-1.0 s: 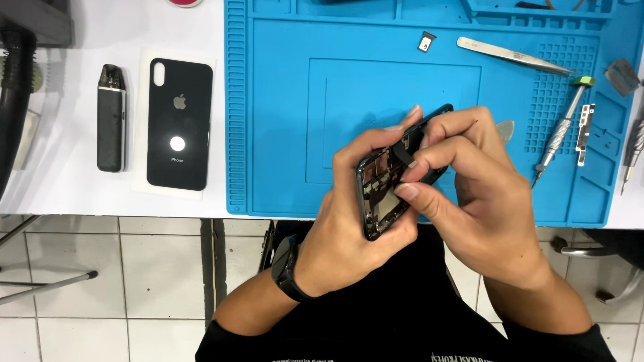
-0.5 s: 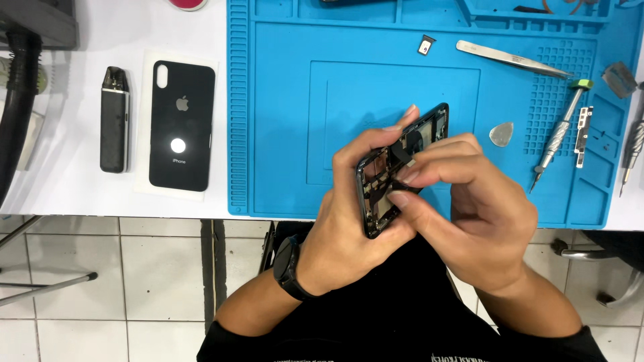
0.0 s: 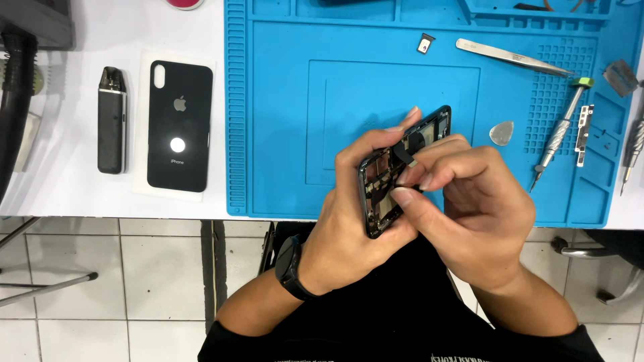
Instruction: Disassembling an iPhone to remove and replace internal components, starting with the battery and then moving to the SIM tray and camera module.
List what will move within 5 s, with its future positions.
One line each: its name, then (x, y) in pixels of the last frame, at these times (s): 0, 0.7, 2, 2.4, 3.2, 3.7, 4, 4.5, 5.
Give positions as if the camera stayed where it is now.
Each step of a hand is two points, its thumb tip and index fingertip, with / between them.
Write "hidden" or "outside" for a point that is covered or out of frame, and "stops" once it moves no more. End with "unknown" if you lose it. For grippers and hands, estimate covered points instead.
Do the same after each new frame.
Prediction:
left hand: (423, 208)/(393, 135) (420, 204)/(395, 132) (419, 202)/(397, 133) (420, 202)/(397, 137) (420, 200)/(396, 134) (420, 203)/(393, 132) (419, 202)/(395, 133) (407, 207)/(397, 134) (418, 208)/(396, 136)
right hand: (399, 192)/(432, 189) (399, 196)/(433, 178) (391, 201)/(425, 174) (396, 204)/(431, 184) (387, 206)/(403, 191) (397, 211)/(413, 193) (412, 185)/(420, 170) (403, 179)/(416, 170) (398, 184)/(409, 181)

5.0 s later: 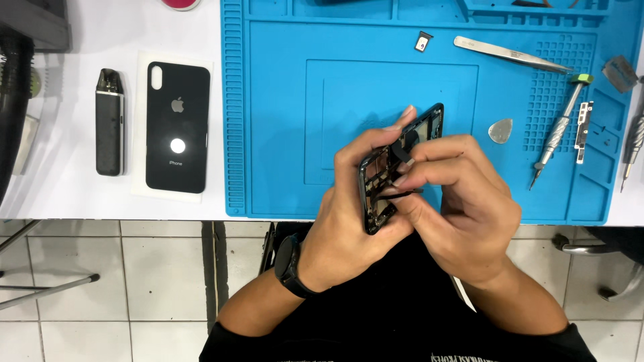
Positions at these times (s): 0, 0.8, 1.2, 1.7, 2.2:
left hand: (415, 207)/(393, 135) (414, 201)/(393, 133) (417, 200)/(393, 135) (418, 206)/(397, 123) (380, 190)/(378, 134)
right hand: (396, 183)/(406, 180) (393, 193)/(418, 182) (395, 195)/(422, 180) (411, 188)/(439, 173) (467, 174)/(394, 146)

